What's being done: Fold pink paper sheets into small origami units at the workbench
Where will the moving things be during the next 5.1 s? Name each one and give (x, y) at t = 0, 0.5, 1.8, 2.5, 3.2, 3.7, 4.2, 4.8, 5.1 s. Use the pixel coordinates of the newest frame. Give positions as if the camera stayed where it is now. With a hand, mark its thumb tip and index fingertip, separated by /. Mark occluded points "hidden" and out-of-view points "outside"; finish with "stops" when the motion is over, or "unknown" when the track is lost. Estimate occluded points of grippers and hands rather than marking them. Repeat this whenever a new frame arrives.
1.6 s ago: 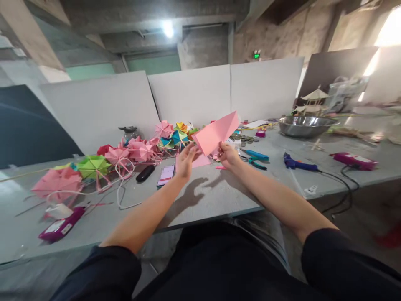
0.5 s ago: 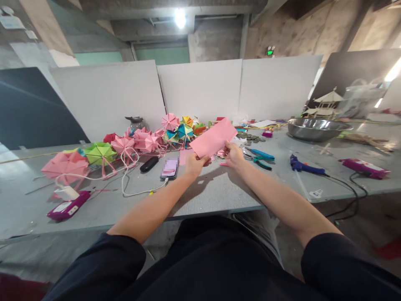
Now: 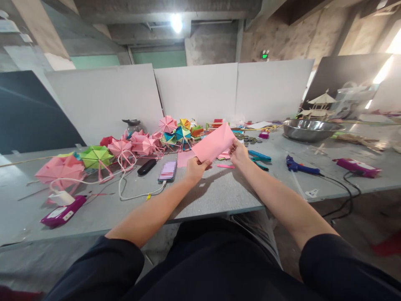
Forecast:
pink origami paper sheet: (214, 144) (211, 166) (215, 162) (209, 154) (204, 150) (199, 147) (192, 144) (207, 146) (215, 137)
left hand: (214, 160)/(209, 161) (200, 148)/(203, 154) (214, 165)/(211, 166) (206, 161)/(205, 165) (202, 158)/(202, 161) (197, 156)/(197, 160) (193, 152)/(192, 157) (205, 155)/(204, 156) (211, 157)/(208, 158)
right hand: (230, 136)/(233, 141) (215, 144)/(220, 147) (224, 137)/(228, 151) (212, 146)/(216, 155) (209, 148)/(216, 158) (206, 152)/(213, 160) (204, 155)/(211, 163) (211, 146)/(211, 158) unknown

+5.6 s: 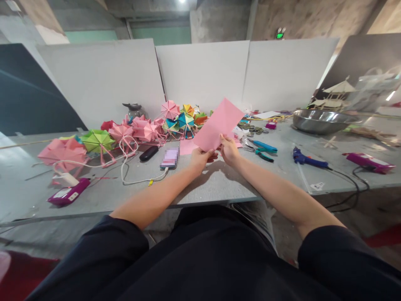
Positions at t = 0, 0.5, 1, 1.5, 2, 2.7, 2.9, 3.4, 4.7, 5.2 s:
pink origami paper sheet: (218, 125) (220, 128) (220, 129) (221, 129) (219, 127) (215, 128) (218, 130) (220, 132) (214, 151) (211, 148)
left hand: (216, 148)/(215, 151) (199, 139)/(199, 140) (200, 141)/(199, 142) (208, 145)/(207, 144) (214, 151)/(212, 150) (215, 149)/(211, 150) (216, 151)/(214, 151) (219, 153)/(216, 153) (213, 150)/(211, 148) (208, 148)/(205, 151)
right hand: (219, 132)/(214, 139) (213, 137)/(215, 140) (213, 139)/(216, 140) (214, 139)/(217, 141) (212, 138)/(215, 141) (214, 134)/(223, 141) (227, 127)/(235, 133) (239, 123)/(245, 131) (214, 144)/(216, 139) (212, 146)/(217, 146)

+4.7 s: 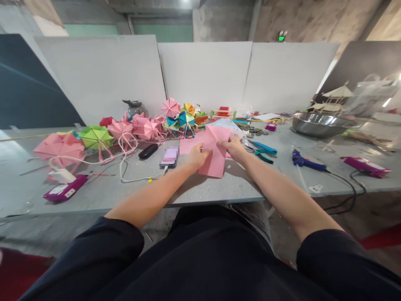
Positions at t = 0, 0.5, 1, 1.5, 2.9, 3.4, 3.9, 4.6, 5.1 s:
pink origami paper sheet: (214, 151) (212, 148) (210, 152) (211, 152) (214, 151) (214, 153) (217, 157) (219, 162) (220, 163)
left hand: (213, 150)/(211, 148) (209, 147)/(205, 151) (204, 146)/(202, 150) (205, 144)/(204, 146) (206, 150)/(202, 137) (208, 147)/(207, 148) (211, 148)/(208, 152) (215, 148)/(209, 155) (215, 153)/(208, 157)
right hand: (215, 144)/(217, 139) (212, 146)/(217, 146) (210, 145)/(217, 148) (214, 146)/(219, 147) (216, 145)/(216, 139) (215, 147)/(218, 145) stops

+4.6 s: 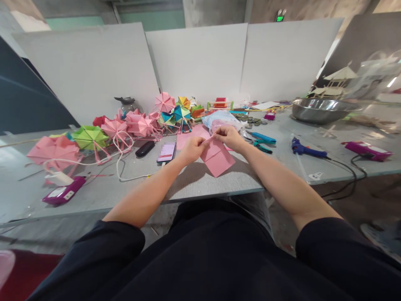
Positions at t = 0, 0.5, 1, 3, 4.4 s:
pink origami paper sheet: (216, 156) (217, 157) (212, 149) (213, 143) (212, 151)
left hand: (212, 141)/(206, 149) (212, 147)/(206, 151) (206, 147)/(205, 144) unknown
right hand: (209, 138)/(214, 137) (209, 138)/(215, 139) (212, 142)/(216, 138) (213, 128)/(215, 135) unknown

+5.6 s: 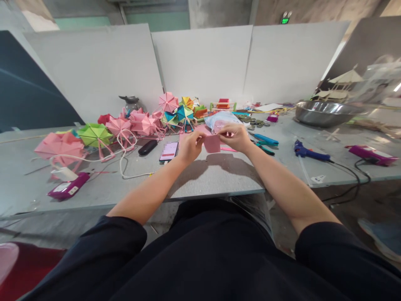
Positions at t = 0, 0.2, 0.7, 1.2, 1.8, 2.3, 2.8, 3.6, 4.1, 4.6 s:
pink origami paper sheet: (212, 144) (212, 142) (212, 145) (210, 144) (210, 145) (210, 145) (212, 146) (203, 139) (209, 149) (213, 144)
left hand: (203, 139)/(205, 139) (202, 140)/(204, 139) (199, 141)/(203, 142) (198, 141)/(203, 144) (199, 139)/(198, 135) (201, 137)/(195, 131) (210, 144)/(204, 147) unknown
right hand: (218, 137)/(216, 138) (216, 139)/(215, 140) (214, 142)/(213, 144) (212, 143)/(212, 145) (217, 139)/(214, 141) (218, 137)/(215, 139) (212, 137)/(214, 138) (212, 144)/(212, 140) (209, 141)/(211, 140) (215, 134)/(219, 135)

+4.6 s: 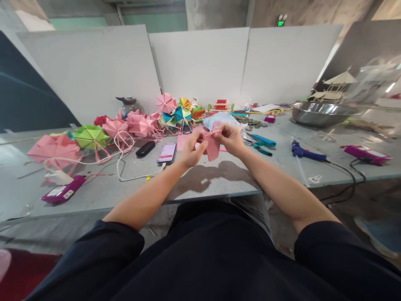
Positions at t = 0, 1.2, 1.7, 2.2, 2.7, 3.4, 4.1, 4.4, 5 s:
pink origami paper sheet: (212, 145) (203, 172) (197, 190) (201, 189) (206, 194) (204, 199) (207, 198) (211, 196) (209, 194)
left hand: (210, 143)/(210, 139) (195, 167)/(198, 167) (195, 176)/(197, 177) (196, 179)/(198, 180) (202, 188)/(202, 187) (203, 191)/(202, 192) (205, 206)/(205, 182) (206, 188)/(208, 183) (207, 187)/(207, 182)
right hand: (213, 135)/(217, 136) (211, 161)/(210, 162) (204, 180)/(202, 180) (208, 181)/(205, 179) (213, 188)/(210, 186) (212, 189)/(209, 190) (217, 184)/(216, 185) (220, 183)/(218, 185) (216, 186)/(213, 185)

